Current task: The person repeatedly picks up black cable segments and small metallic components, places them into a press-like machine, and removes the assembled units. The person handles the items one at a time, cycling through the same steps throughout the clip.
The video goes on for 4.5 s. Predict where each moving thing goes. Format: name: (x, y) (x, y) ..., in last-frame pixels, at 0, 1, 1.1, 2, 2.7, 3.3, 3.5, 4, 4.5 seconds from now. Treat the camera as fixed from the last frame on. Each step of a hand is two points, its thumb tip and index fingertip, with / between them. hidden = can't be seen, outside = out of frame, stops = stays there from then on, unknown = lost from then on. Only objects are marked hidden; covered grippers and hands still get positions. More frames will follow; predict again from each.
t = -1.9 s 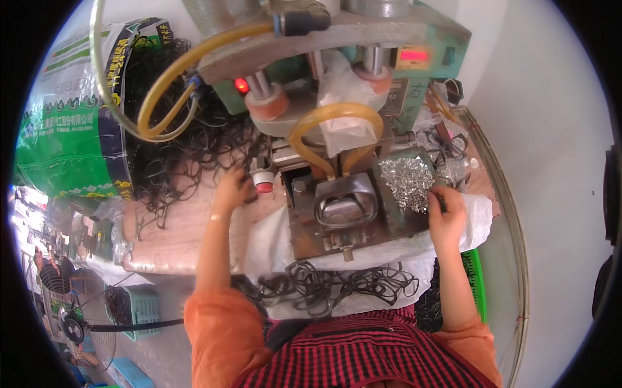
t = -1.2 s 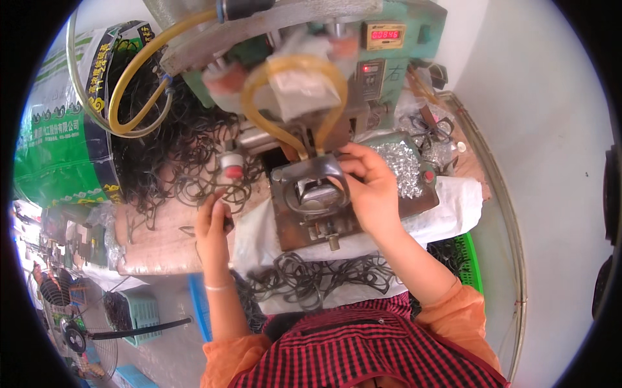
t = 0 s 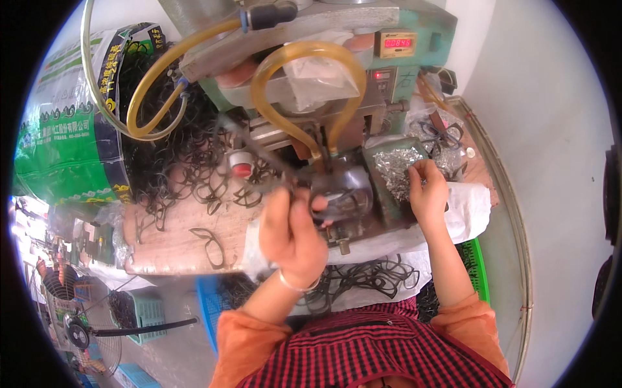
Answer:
black plastic eyeglass frame: (292, 179) (325, 185) (341, 184) (336, 193) (336, 193) hidden hidden hidden hidden
black plastic eyeglass frame: (207, 246) (207, 246) (207, 246) (260, 235) (157, 207) (314, 182) (320, 182) (343, 187) (343, 187)
left hand: (300, 206)/(287, 182) (328, 205)/(334, 201) (328, 209)/(334, 204) (265, 246)/(268, 235) (194, 235)/(190, 191) (320, 204)/(323, 204) (329, 203)/(330, 203) (250, 239)/(245, 232) (226, 183)/(224, 176)
right hand: (411, 174)/(415, 170) (406, 180)/(414, 173) (401, 184)/(410, 174) (421, 190)/(421, 185) (332, 182)/(336, 154) (408, 187)/(413, 178) (409, 175)/(413, 171) (420, 179)/(424, 168) (419, 179)/(420, 173)

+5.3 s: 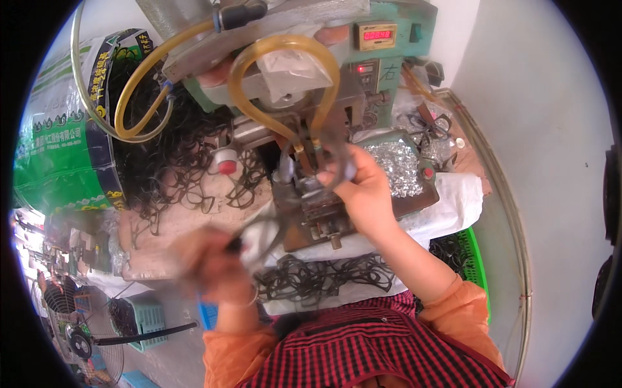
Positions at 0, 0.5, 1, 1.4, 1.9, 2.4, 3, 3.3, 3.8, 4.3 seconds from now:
black plastic eyeglass frame: (243, 247) (293, 174) (307, 179) (327, 186) (327, 186) (314, 182) (316, 188) (316, 188) hidden hidden
black plastic eyeglass frame: hidden hidden hidden (234, 193) (241, 196) (214, 203) (233, 217) (233, 212) (308, 189) (328, 186)
left hand: (209, 250)/(209, 251) (300, 204)/(305, 194) (305, 202)/(316, 196) (298, 215)/(305, 207) (242, 191)/(238, 175) (206, 193)/(209, 196) (230, 218)/(225, 220) (238, 221)/(237, 216) (321, 200)/(324, 197) (265, 223)/(262, 216)
right hand: (323, 176)/(329, 149) (394, 177)/(396, 166) (403, 164)/(404, 159) (409, 186)/(413, 184) (410, 180)/(412, 174) (332, 175)/(339, 151) (356, 199)/(350, 175) (384, 249)/(380, 226) (405, 162)/(407, 161) (410, 175)/(412, 173)

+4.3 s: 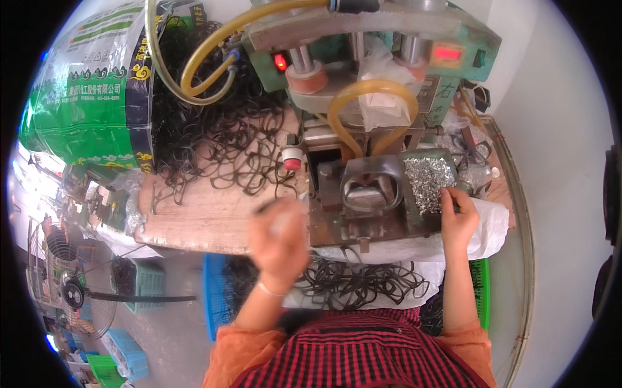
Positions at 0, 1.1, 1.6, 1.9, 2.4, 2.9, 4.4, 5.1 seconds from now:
black plastic eyeglass frame: (371, 189) (357, 185) (379, 165) hidden hidden hidden hidden hidden
black plastic eyeglass frame: hidden (247, 189) (284, 214) (251, 251) (350, 185) (390, 184) (353, 223) hidden
black plastic eyeglass frame: hidden hidden hidden hidden hidden hidden (244, 255) (369, 179)
left hand: (299, 215)/(300, 207) (261, 186)/(252, 178) (295, 222)/(287, 208) (250, 253)/(250, 246) (357, 200)/(362, 200) (255, 193)/(255, 187) (208, 260)/(212, 254) (351, 206)/(362, 199)
right hand: (445, 193)/(447, 191) (377, 178)/(389, 154) (398, 179)/(393, 163) (425, 193)/(429, 186) (435, 180)/(439, 179) (450, 193)/(451, 188) (380, 191)/(383, 161) (444, 178)/(445, 175)

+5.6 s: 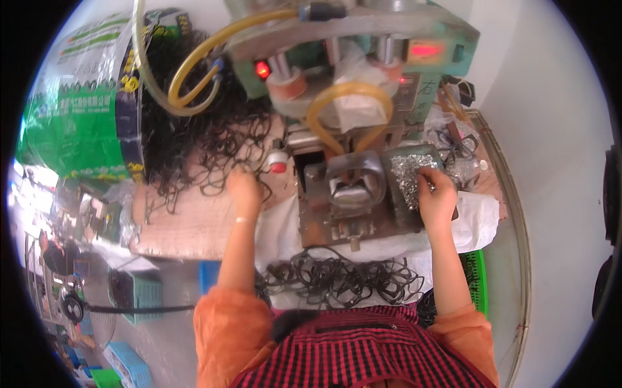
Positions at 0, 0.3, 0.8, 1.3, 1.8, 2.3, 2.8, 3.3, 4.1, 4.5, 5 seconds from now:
black plastic eyeglass frame: (357, 182) (357, 182) (341, 184) hidden hidden hidden hidden hidden hidden hidden hidden
black plastic eyeglass frame: hidden (231, 165) (268, 197) (250, 287) (333, 180) (349, 184) (349, 184) (336, 187) hidden hidden hidden
black plastic eyeglass frame: hidden (280, 179) (280, 179) (280, 179) (280, 179) (280, 179) (252, 193) (289, 204) (341, 173) (346, 183) (356, 187)
left hand: (250, 181)/(251, 175) (233, 168)/(230, 163) (283, 214)/(284, 199) (236, 265)/(234, 273) (334, 200)/(346, 196) (256, 173)/(258, 160) (255, 199)/(259, 194) (292, 226)/(295, 224) (333, 201)/(337, 201) (338, 203)/(347, 201) (241, 219)/(237, 202)
right hand: (423, 176)/(424, 171) (433, 189)/(434, 183) (361, 178)/(370, 154) (363, 193)/(366, 161) (422, 177)/(426, 175) (429, 183)/(431, 178) (444, 200)/(446, 194) (369, 176)/(375, 156) (419, 190)/(423, 180) (432, 174)/(431, 171) (445, 188)/(446, 183)

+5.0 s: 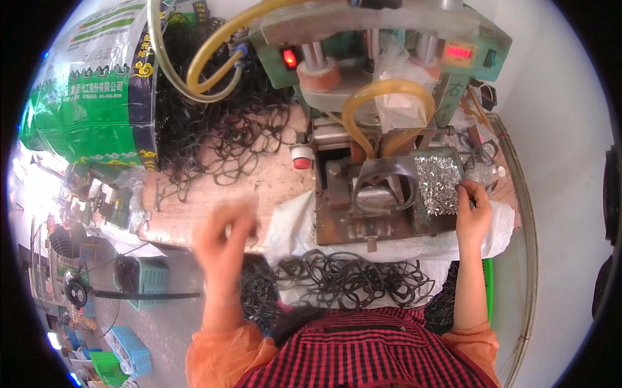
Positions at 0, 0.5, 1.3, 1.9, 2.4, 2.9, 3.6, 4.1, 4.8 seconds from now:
black plastic eyeglass frame: (385, 186) (385, 186) (380, 165) hidden hidden hidden hidden hidden hidden
black plastic eyeglass frame: hidden (273, 173) (293, 203) (355, 178) (256, 175) (366, 177) (381, 187) (381, 187) (365, 188)
black plastic eyeglass frame: hidden hidden hidden hidden hidden hidden hidden (223, 151) (239, 176)
left hand: (253, 215)/(250, 197) (275, 166)/(274, 157) (260, 195)/(255, 194) (333, 202)/(341, 203) (259, 179)/(245, 153) (347, 203)/(352, 206) (325, 236)/(327, 230) (218, 159)/(224, 155) (248, 191)/(244, 188)
right hand: (462, 191)/(463, 185) (469, 214)/(470, 207) (369, 175)/(376, 148) (435, 202)/(439, 188) (373, 197)/(367, 183) (440, 209)/(450, 201) (447, 177)/(449, 172) (446, 183)/(447, 177) (377, 176)/(387, 153)

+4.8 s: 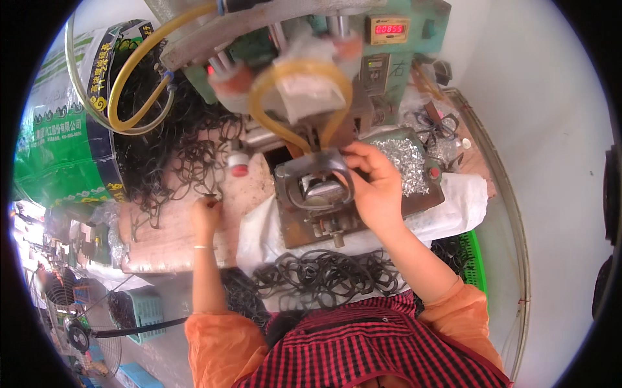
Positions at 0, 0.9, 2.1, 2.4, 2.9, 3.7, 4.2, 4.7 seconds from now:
black plastic eyeglass frame: (319, 184) (308, 177) hidden hidden hidden hidden hidden hidden
black plastic eyeglass frame: (208, 189) (201, 313) (210, 143) (208, 179) (191, 158) (309, 179) (335, 189) (335, 189)
left hand: (218, 203)/(214, 201) (233, 260)/(234, 256) (221, 168)/(210, 148) (229, 199)/(218, 179) (213, 183)/(198, 159) (309, 198)/(315, 198) (214, 162)/(215, 157) (234, 193)/(232, 192)
right hand: (334, 170)/(341, 146) (365, 158)/(361, 139) (322, 173)/(318, 146) (323, 178)/(317, 151) (322, 176)/(323, 148) (392, 162)/(394, 158) (392, 162)/(392, 157) (436, 195)/(434, 189)

